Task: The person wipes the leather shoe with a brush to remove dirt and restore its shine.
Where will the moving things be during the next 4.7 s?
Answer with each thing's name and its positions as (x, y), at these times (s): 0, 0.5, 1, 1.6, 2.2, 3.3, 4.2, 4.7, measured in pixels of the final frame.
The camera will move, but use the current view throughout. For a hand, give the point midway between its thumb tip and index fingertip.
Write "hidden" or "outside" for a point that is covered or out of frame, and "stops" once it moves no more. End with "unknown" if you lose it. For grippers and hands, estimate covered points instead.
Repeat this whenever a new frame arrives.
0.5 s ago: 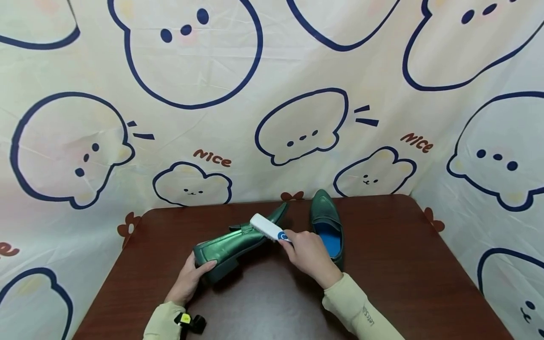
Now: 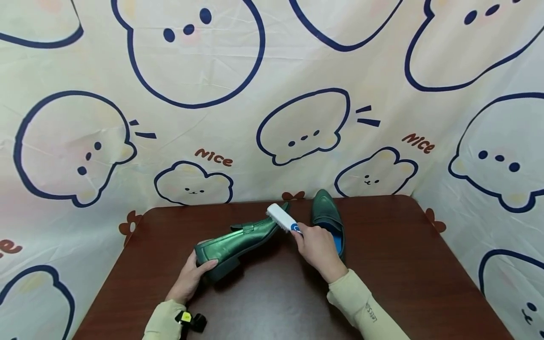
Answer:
white shoe brush: (283, 219) (281, 219) (266, 233) (284, 220) (285, 221) (279, 225) (287, 223) (279, 223)
left hand: (209, 249) (203, 247) (196, 237) (194, 236) (194, 238) (194, 239) (195, 241) (198, 241)
right hand: (289, 232) (287, 233) (273, 245) (286, 237) (288, 237) (284, 241) (292, 240) (283, 239)

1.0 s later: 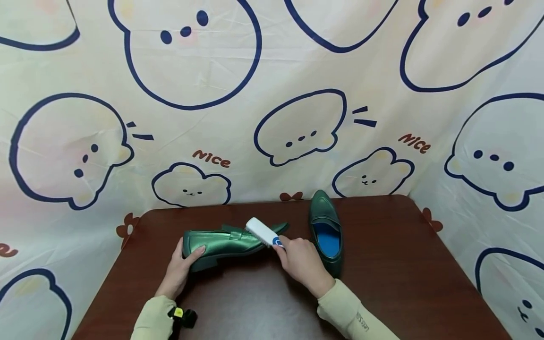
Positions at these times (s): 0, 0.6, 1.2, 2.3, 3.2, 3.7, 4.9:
white shoe brush: (264, 233) (282, 221) (283, 222) (277, 226) (285, 224) (277, 224) (289, 222)
left hand: (194, 239) (192, 238) (192, 240) (192, 241) (193, 243) (196, 243) (209, 252)
right hand: (271, 246) (284, 238) (286, 238) (282, 241) (290, 240) (281, 239) (291, 234)

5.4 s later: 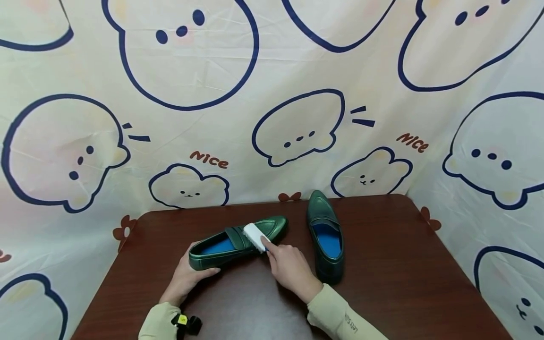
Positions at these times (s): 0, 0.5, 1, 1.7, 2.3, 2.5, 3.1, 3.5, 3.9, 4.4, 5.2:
white shoe brush: (257, 238) (287, 225) (260, 237) (282, 225) (283, 226) (283, 226) (252, 231) (265, 224) (272, 216) (261, 226) (253, 229)
right hand: (259, 246) (285, 236) (260, 248) (278, 237) (282, 238) (283, 238) (253, 237) (264, 231) (269, 227) (261, 233) (256, 236)

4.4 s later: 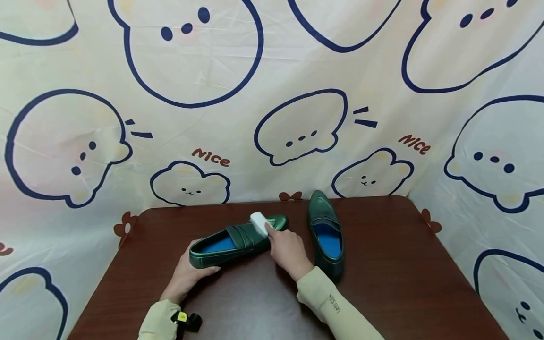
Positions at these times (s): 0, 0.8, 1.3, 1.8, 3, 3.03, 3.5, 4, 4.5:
white shoe brush: (262, 225) (254, 228) (279, 219) (255, 229) (248, 223) (249, 223) (285, 218) (249, 223) (280, 219)
right hand: (261, 231) (256, 234) (276, 227) (256, 234) (250, 227) (250, 227) (280, 227) (251, 230) (279, 228)

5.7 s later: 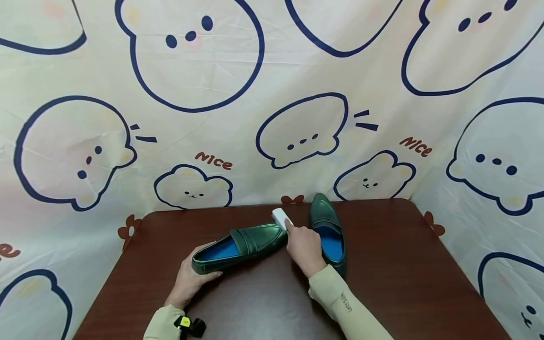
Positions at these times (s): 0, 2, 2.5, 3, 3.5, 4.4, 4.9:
green leather loafer: (241, 247) (244, 250) (248, 248) (247, 244) (249, 247) (241, 235) (241, 233)
white shoe brush: (283, 221) (261, 222) (262, 225) (264, 227) (257, 231) (240, 237) (218, 252)
right hand: (280, 228) (264, 230) (266, 234) (266, 235) (261, 239) (242, 245) (221, 263)

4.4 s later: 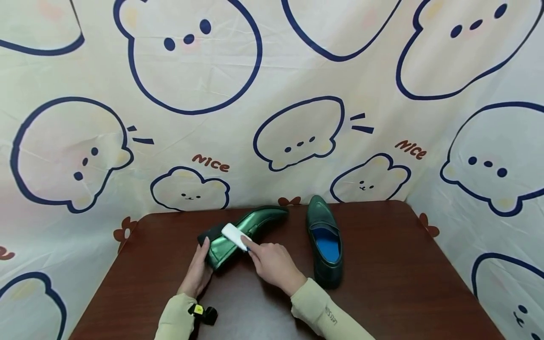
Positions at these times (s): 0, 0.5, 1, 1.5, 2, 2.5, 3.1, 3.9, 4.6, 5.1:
white shoe brush: (237, 238) (216, 253) (240, 234) (217, 248) (235, 236) (227, 237) (233, 239) (238, 234) (226, 251) (224, 248)
right hand: (240, 246) (219, 264) (240, 246) (223, 258) (238, 245) (231, 246) (236, 248) (240, 244) (232, 258) (231, 257)

